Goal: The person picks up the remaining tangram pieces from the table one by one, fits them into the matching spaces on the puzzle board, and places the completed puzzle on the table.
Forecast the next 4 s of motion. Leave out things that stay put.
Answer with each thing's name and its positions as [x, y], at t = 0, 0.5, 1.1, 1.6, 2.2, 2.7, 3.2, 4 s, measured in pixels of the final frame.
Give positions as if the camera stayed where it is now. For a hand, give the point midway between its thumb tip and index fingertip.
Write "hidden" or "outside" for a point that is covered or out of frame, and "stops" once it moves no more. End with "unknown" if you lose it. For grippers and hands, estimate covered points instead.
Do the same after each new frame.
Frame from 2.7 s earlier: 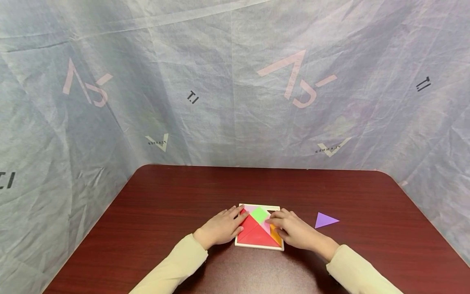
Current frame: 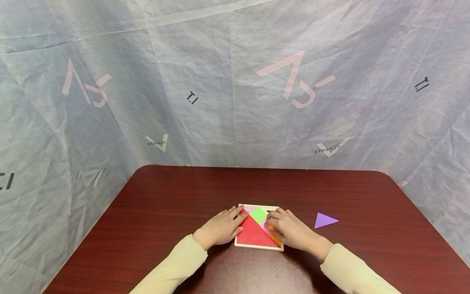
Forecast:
right hand: [269, 231] [269, 231] [276, 226] [289, 220] [307, 220] [316, 221] [319, 223] [319, 222]

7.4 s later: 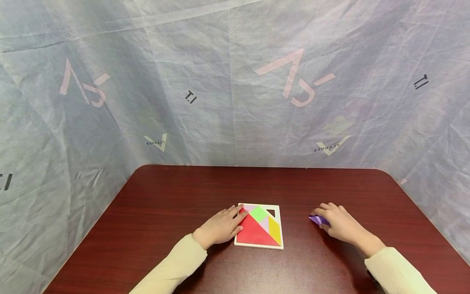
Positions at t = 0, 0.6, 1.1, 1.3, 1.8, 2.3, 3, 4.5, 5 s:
purple triangle tangram piece: [319, 220] [318, 220] [318, 221] [318, 220] [317, 218] [314, 218] [306, 220] [288, 217] [283, 215]
right hand: [317, 220] [318, 220] [316, 219] [315, 219] [313, 217] [309, 216] [302, 214] [285, 212] [282, 211]

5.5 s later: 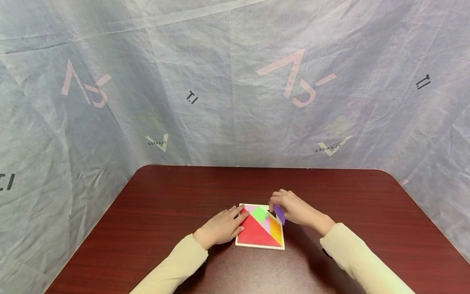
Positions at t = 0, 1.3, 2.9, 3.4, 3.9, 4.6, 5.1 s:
right hand: [277, 210] [271, 207] [270, 209] [268, 211] [266, 215] stops

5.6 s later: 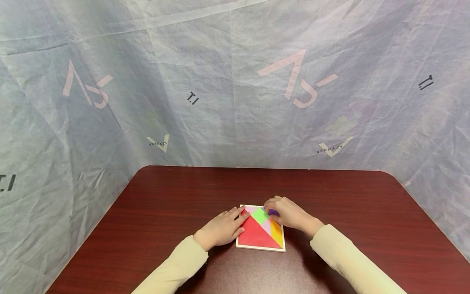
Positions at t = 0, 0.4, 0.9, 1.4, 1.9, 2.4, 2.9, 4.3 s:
right hand: [269, 217] [269, 216] [272, 217] [274, 220] [274, 221] [275, 219] [275, 220] [275, 227]

